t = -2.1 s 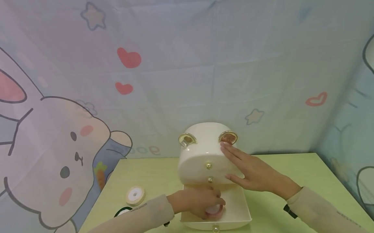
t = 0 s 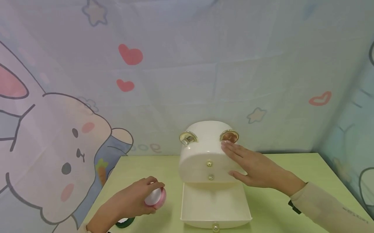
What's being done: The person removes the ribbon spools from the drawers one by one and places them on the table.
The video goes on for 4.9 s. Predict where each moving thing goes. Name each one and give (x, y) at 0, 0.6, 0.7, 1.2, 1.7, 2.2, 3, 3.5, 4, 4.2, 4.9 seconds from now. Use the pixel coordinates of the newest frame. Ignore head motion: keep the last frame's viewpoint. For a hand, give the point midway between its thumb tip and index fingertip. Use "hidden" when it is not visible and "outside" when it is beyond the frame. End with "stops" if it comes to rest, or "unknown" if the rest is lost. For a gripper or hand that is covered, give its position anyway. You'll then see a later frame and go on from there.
pink ribbon spool: (154, 197) (154, 202) (154, 203) (153, 207) stops
left hand: (161, 194) (161, 197) (161, 198) (160, 200) (161, 201) (160, 199) (177, 203) (198, 226) outside outside (220, 232)

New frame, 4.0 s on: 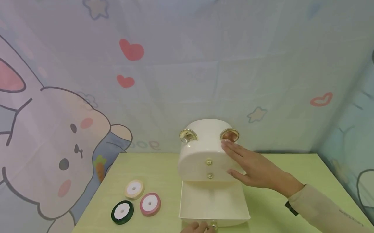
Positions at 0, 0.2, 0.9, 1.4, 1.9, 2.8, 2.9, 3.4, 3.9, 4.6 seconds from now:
cream drawer with gold knob: (214, 205) (214, 205) (214, 205) (214, 205) (213, 204) (212, 198) (212, 197) (211, 193) (211, 191) hidden
left hand: outside outside (218, 231) (217, 228) (215, 230) (212, 218) (211, 216) (210, 201) (209, 195) unknown

